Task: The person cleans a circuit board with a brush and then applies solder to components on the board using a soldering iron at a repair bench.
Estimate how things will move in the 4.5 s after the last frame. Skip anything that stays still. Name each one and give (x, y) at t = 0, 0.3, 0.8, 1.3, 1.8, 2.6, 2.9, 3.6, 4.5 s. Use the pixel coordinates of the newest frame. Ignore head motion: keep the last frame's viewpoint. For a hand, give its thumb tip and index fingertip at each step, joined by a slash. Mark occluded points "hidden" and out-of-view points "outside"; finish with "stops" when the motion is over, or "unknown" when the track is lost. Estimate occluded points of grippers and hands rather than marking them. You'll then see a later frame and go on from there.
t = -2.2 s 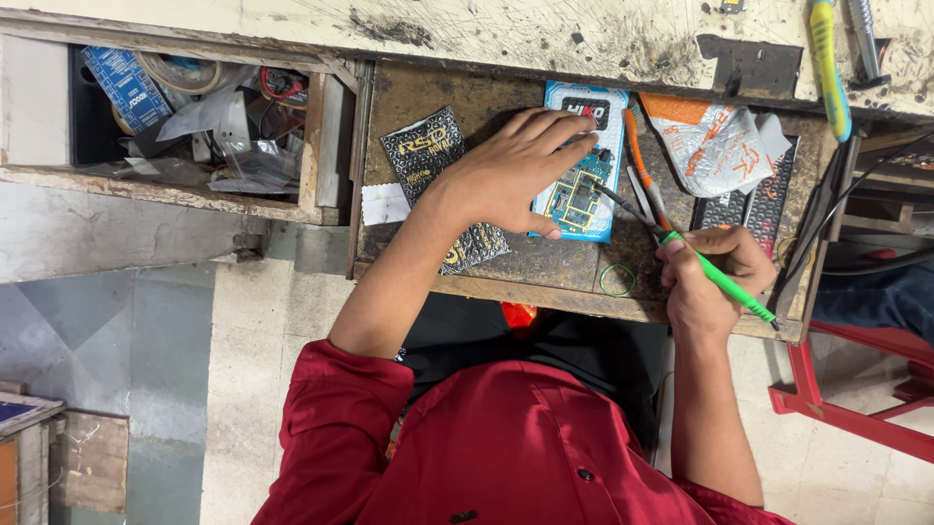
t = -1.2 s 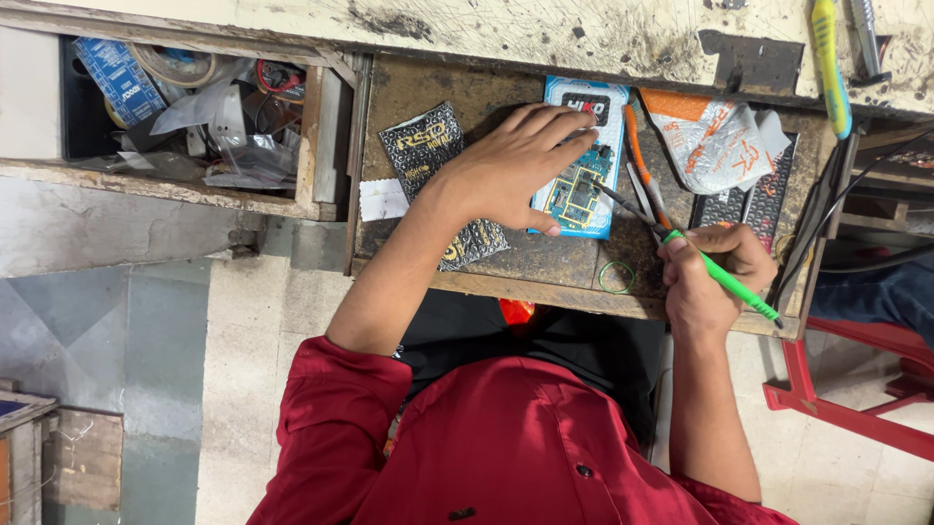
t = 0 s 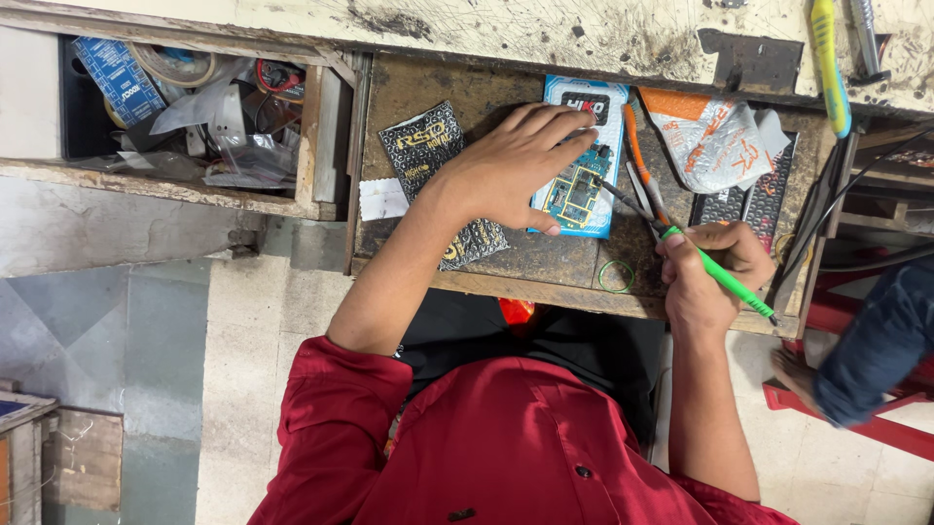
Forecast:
right hand: (680, 233)/(695, 250) (679, 235)/(693, 249) (680, 233)/(695, 249) (682, 234)/(697, 250) (681, 231)/(697, 249) (682, 233)/(696, 250) (680, 233)/(695, 249) (671, 230)/(682, 246) (665, 229)/(677, 241)

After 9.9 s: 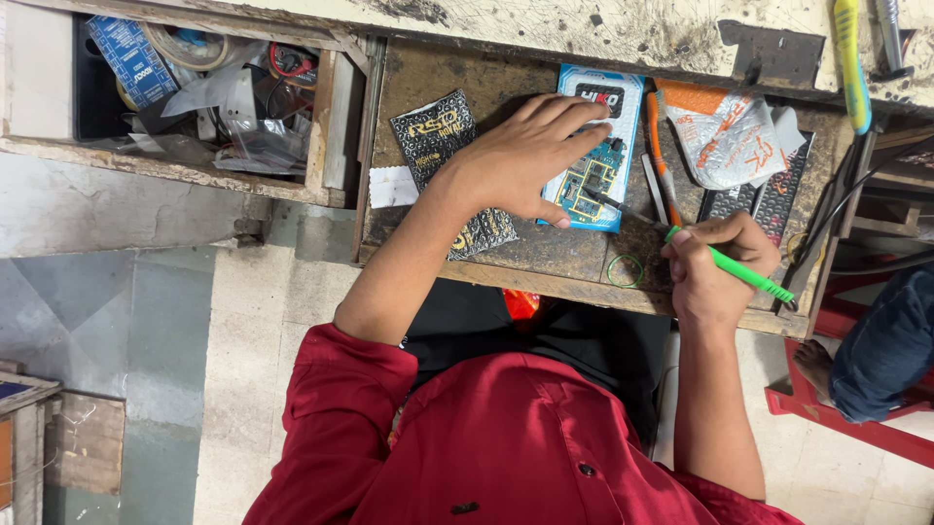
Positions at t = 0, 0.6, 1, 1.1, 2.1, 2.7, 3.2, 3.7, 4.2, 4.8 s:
green-handled soldering iron: (696, 248) (733, 244) (729, 246) (728, 250) (724, 249) (714, 238) (709, 253) (707, 255) (701, 254) (699, 250)
right hand: (684, 231)/(700, 245) (735, 233)/(754, 233) (729, 235)/(749, 235) (726, 237)/(745, 237) (723, 236)/(747, 230) (703, 228)/(720, 228) (690, 235)/(710, 247) (683, 236)/(700, 250) (677, 234)/(697, 246) (675, 232)/(694, 243)

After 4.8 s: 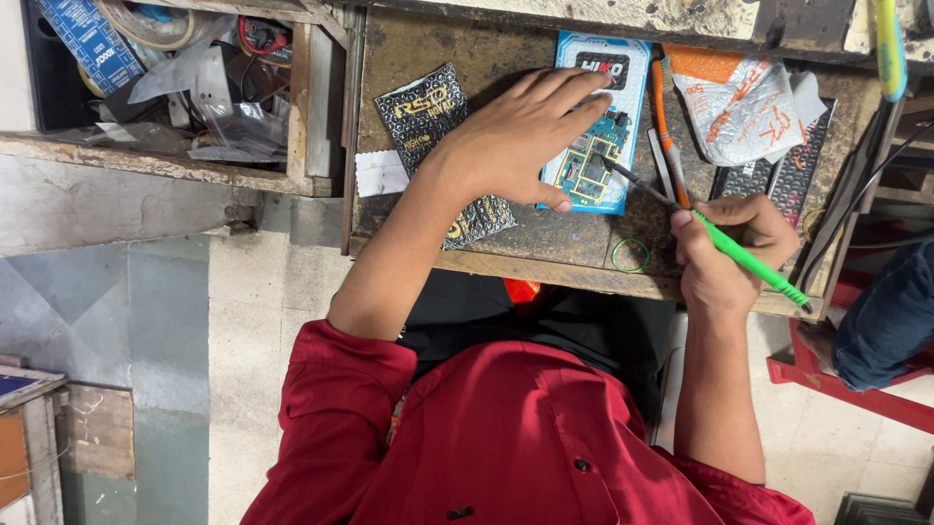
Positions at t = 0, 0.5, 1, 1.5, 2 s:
green-handled soldering iron: (711, 233) (720, 235) (721, 236) (731, 229) (733, 241)
right hand: (685, 213)/(705, 226) (695, 214)/(717, 226) (697, 212)/(717, 228) (707, 213)/(734, 221) (720, 234)/(741, 239)

